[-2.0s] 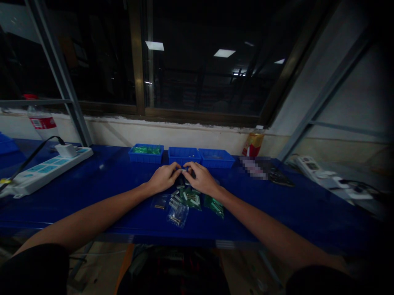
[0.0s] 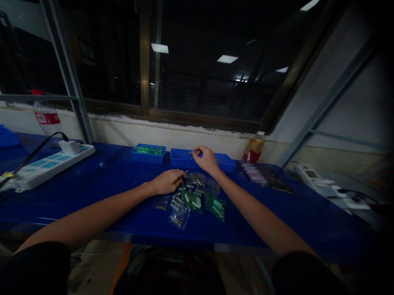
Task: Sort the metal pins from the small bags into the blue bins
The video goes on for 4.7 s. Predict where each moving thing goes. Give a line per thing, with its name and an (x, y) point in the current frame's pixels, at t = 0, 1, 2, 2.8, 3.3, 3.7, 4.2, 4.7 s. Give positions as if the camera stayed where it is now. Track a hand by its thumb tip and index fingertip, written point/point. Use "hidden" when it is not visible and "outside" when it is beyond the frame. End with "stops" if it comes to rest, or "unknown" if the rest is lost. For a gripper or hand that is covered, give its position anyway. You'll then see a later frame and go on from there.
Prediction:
left hand: (181, 180)/(187, 179) (182, 184)/(185, 183) (179, 175)/(180, 175) (178, 168)/(178, 173) (179, 171)/(178, 174) (179, 169)/(176, 174) (179, 173)/(181, 168) (179, 169)/(178, 174)
right hand: (193, 152)/(193, 152) (188, 158)/(190, 152) (192, 159)/(192, 162) (181, 175)/(182, 172) (181, 176)/(182, 174) (181, 175)/(182, 172) (182, 170)/(183, 173) (184, 172)/(182, 167)

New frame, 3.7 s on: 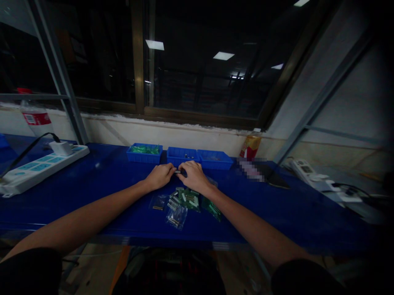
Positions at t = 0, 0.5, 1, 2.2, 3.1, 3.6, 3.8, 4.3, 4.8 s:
left hand: (176, 168)/(173, 173) (176, 172)/(178, 167) (176, 168)/(175, 173) (177, 169)/(176, 173) (176, 167)/(176, 168) (177, 168)/(178, 166) (177, 169)/(178, 167) (176, 166)/(175, 172) (178, 167)/(179, 166)
right hand: (178, 174)/(180, 171) (179, 169)/(180, 172) (181, 171)/(179, 166) (182, 167)/(181, 169) stops

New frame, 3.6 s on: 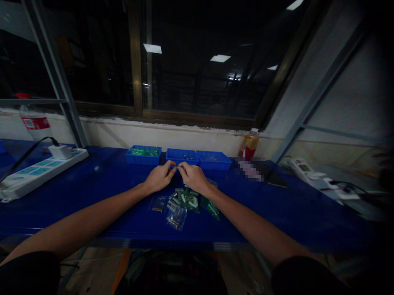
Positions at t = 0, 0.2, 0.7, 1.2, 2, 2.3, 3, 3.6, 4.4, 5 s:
left hand: (176, 169)/(177, 167) (176, 170)/(177, 168) (175, 167)/(174, 173) (177, 168)/(177, 167) (178, 171)/(178, 169) (176, 171)/(177, 170) (177, 174)/(178, 172) (175, 169)/(171, 177) (172, 165)/(171, 172) (174, 165)/(171, 175)
right hand: (179, 168)/(178, 167) (179, 168)/(179, 170) (179, 170)/(176, 166) (179, 167)/(179, 168) (183, 170)/(179, 168) (180, 173)/(180, 172) (180, 176)/(182, 176) (179, 174)/(180, 171) (183, 170)/(180, 170) (177, 170)/(178, 169)

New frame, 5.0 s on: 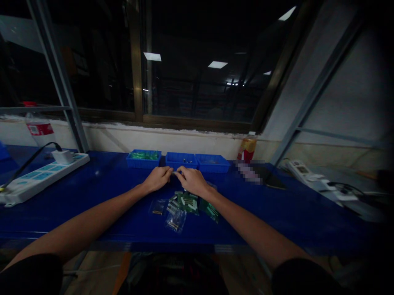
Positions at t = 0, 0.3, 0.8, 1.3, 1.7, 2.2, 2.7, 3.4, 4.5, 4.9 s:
small metal pin: (175, 172) (176, 170) (177, 172) (177, 171) (178, 172) (178, 170) (185, 148) hidden (173, 159) (173, 159)
small metal pin: hidden hidden hidden hidden hidden hidden hidden (179, 188) (183, 179) (183, 179)
left hand: (173, 169)/(171, 179) (177, 174)/(177, 171) (178, 174)/(179, 173) (175, 170)/(173, 179) (177, 175)/(178, 174) (176, 173)/(175, 181) (183, 189)/(183, 187) (175, 188)/(178, 187) (181, 175)/(177, 183) (180, 182)/(181, 181)
right hand: (177, 173)/(178, 173) (179, 170)/(180, 173) (180, 170)/(181, 175) (179, 176)/(177, 172) (181, 168)/(182, 176) (181, 173)/(178, 171) (182, 151)/(183, 151) (174, 162)/(174, 161) (185, 180)/(183, 180) (186, 178)/(185, 185)

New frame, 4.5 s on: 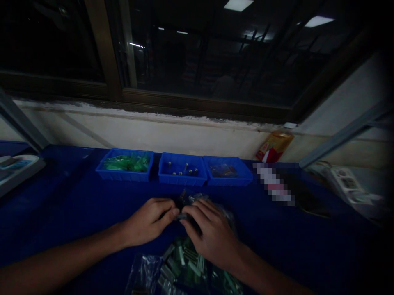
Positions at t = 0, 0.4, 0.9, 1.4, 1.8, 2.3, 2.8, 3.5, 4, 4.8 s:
small metal pin: (182, 216) (182, 216) (181, 215) (182, 214) (180, 217) (178, 218) (176, 224) (175, 223) (177, 217) (176, 219)
left hand: (179, 210)/(173, 221) (177, 222)/(179, 218) (177, 219)/(175, 220) (177, 217)/(178, 212) (176, 215)/(171, 222) (177, 221)/(173, 221) (178, 230)/(173, 229) (173, 234)/(176, 222) (173, 225)/(172, 219) (171, 221)/(172, 215)
right hand: (185, 218)/(182, 215) (187, 218)/(185, 225) (186, 221)/(183, 217) (184, 219)/(184, 217) (184, 219)/(182, 217) (182, 222)/(179, 221) (181, 229)/(179, 228) (182, 224)/(183, 228) (179, 221)/(178, 212) (177, 228)/(177, 217)

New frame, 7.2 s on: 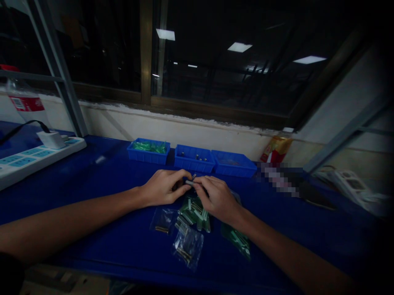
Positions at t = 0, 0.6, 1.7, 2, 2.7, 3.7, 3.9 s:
left hand: (189, 188)/(191, 180) (188, 183)/(185, 186) (189, 185)/(185, 186) (188, 186)/(190, 180) stops

